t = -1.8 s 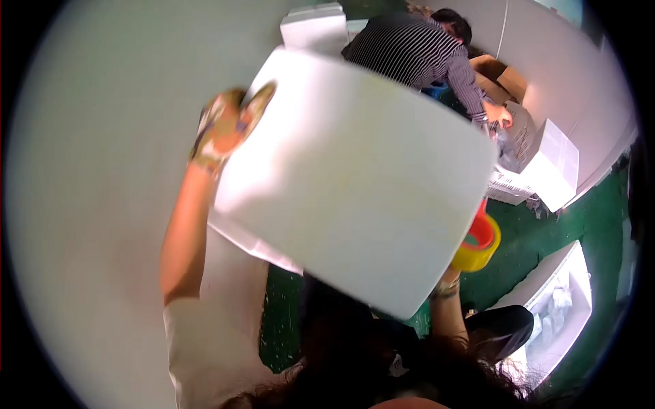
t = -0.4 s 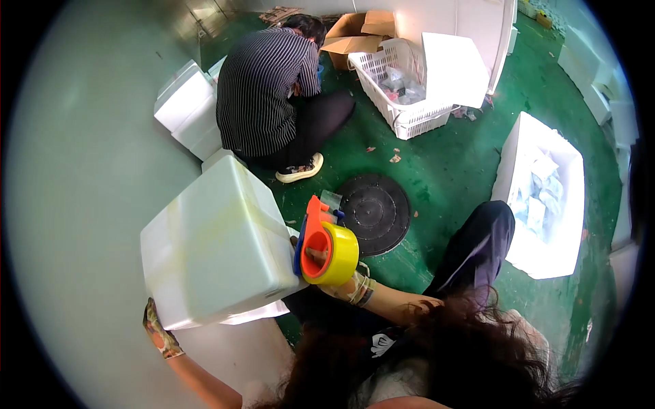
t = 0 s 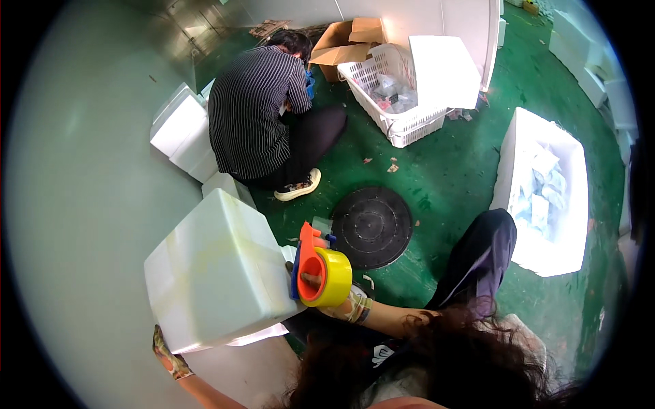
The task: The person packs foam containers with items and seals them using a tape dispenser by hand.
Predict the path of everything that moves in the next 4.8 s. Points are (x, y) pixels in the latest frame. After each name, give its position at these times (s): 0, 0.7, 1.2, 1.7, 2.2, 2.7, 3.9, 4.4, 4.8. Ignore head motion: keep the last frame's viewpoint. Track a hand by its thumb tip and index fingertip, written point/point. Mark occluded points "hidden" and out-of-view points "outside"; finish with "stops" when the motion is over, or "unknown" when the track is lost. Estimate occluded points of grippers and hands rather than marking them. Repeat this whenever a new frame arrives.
tape dispenser with yellow roll: (319, 270) (323, 267) (332, 264) (330, 266) (339, 260) (338, 263) (326, 277) stops
left hand: (160, 333)/(159, 324) (158, 329)/(160, 322) (160, 334)/(162, 327) (157, 332)/(152, 328) (265, 282)/(244, 236) (147, 345)/(142, 332) (162, 353)/(158, 339) stops
right hand: (304, 278)/(302, 257) (304, 286)/(303, 261) (315, 283)/(310, 268) (314, 271)/(297, 261) (322, 266)/(311, 254) (319, 277)/(309, 263) (307, 295)/(305, 271) stops

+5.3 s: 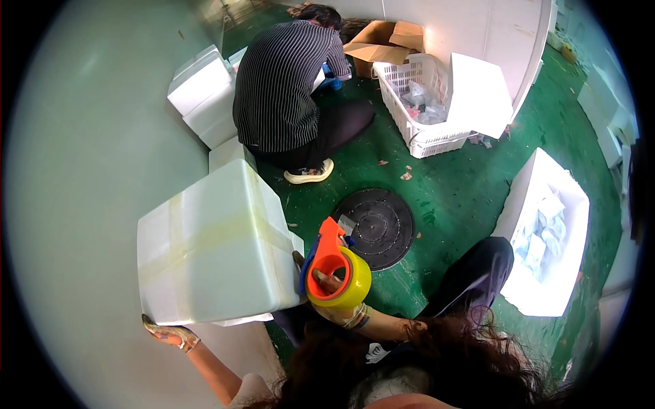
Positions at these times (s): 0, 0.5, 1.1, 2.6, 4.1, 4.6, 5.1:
tape dispenser with yellow roll: (335, 270) (333, 269) (329, 270) (327, 268) (356, 254) (345, 264) (333, 270)
left hand: (146, 325)/(143, 309) (151, 329)/(141, 312) (156, 331)/(144, 318) (148, 319)/(148, 311) (282, 273)/(270, 215) (133, 317)/(130, 298) (140, 318)/(142, 298)
right hand: (312, 291)/(310, 270) (312, 290)/(310, 270) (314, 280)/(310, 262) (310, 277)/(302, 265) (340, 250)/(322, 245) (311, 290)/(307, 270) (312, 280)/(313, 257)

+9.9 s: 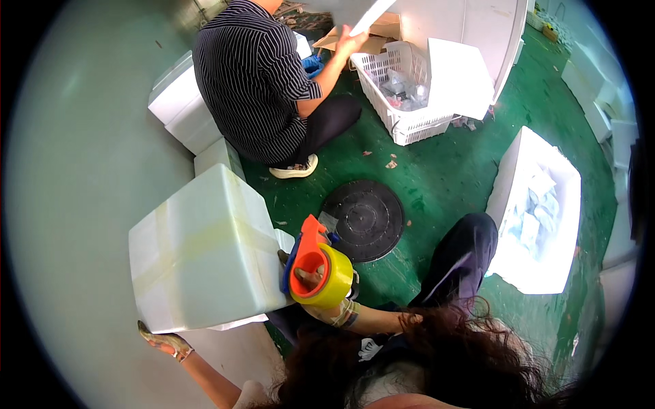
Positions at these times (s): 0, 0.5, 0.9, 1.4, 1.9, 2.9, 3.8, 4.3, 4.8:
taped white foam box: (208, 254) (206, 254) (207, 253) (207, 254) (218, 243) (203, 162) stops
tape dispenser with yellow roll: (317, 267) (317, 269) (318, 267) (318, 268) (334, 245) (251, 103) (261, 181) (413, 176) (429, 210)
white foam box with netted produce: hidden hidden hidden hidden hidden (227, 274) (226, 270) (297, 170) (365, 217)
white foam lid: hidden hidden hidden hidden hidden (219, 271) (212, 268) (296, 163) (360, 215)
left hand: (143, 330)/(139, 320) (141, 330)/(139, 322) (143, 327)/(139, 320) (143, 330)/(140, 320) (146, 310)/(139, 299) (190, 188)/(176, 175) (195, 326)/(195, 314) (224, 199)/(223, 187) (308, 221)/(317, 218)
right hand: (311, 273)/(300, 257) (310, 274)/(296, 259) (311, 271)/(297, 257) (313, 267)/(297, 256) (318, 249)/(296, 241) (249, 111)/(248, 112) (246, 203)/(241, 196) (394, 171)/(389, 167) (425, 210)/(425, 206)

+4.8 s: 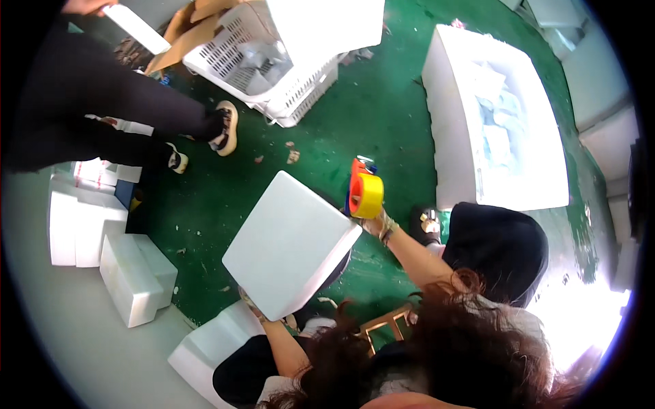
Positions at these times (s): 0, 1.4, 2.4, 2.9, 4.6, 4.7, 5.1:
tape dispenser with yellow roll: (364, 190) (375, 207) (375, 207) (375, 207) (375, 207) (373, 203) (318, 179)
white foam lid: (289, 242) (269, 242) (217, 239) (284, 257) (297, 247) stops
ice pack: hidden (505, 127) (278, 282) hidden hidden hidden hidden
left hand: (242, 284)/(249, 272) (279, 276)/(260, 254) (216, 264)/(202, 248) (321, 281)/(303, 257) (273, 201)/(263, 206) (274, 201)/(264, 205) (272, 209)/(263, 207)
right hand: (359, 196)/(357, 190) (506, 132)/(502, 124) (284, 290)/(273, 270) (340, 247)/(342, 236) (379, 205)/(386, 187) (378, 202)/(382, 187) (319, 164)/(313, 160)

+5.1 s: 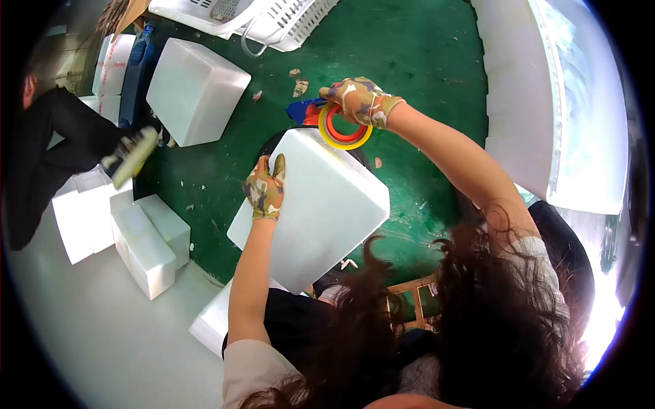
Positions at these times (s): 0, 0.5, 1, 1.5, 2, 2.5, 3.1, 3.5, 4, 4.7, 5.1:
tape dispenser with yellow roll: (338, 122) (337, 122) (388, 137) (411, 156) (401, 115) (422, 187) (389, 181) (418, 241) (450, 223) (336, 169) (345, 152)
white foam box with netted produce: (310, 208) (311, 206) (312, 207) (313, 202) (300, 184) (293, 200) (292, 207) (295, 211) (298, 215) (309, 179) (300, 182)
white foam lid: (308, 210) (308, 210) (309, 210) (306, 206) (294, 187) (284, 202) (288, 214) (289, 219) (291, 225) (305, 179) (294, 182)
black round turntable: (317, 169) (323, 178) (330, 189) (335, 195) (336, 197) (329, 203) (327, 190) (328, 193) (330, 196) (343, 174) (334, 192)
left hand: (279, 163)/(269, 160) (284, 163)/(263, 154) (352, 211)/(331, 179) (316, 146)/(288, 131) (362, 194)/(337, 166) (274, 133)/(249, 129) (305, 182)/(281, 169) unknown
right hand: (339, 103)/(330, 98) (339, 107)/(315, 101) (387, 123)/(366, 117) (423, 145)/(409, 137) (405, 96)/(387, 88) (436, 176)/(417, 165) (400, 171)/(381, 159) (425, 230)/(403, 227) (451, 215)/(444, 206) (353, 161)/(327, 150) (359, 146)/(331, 129)

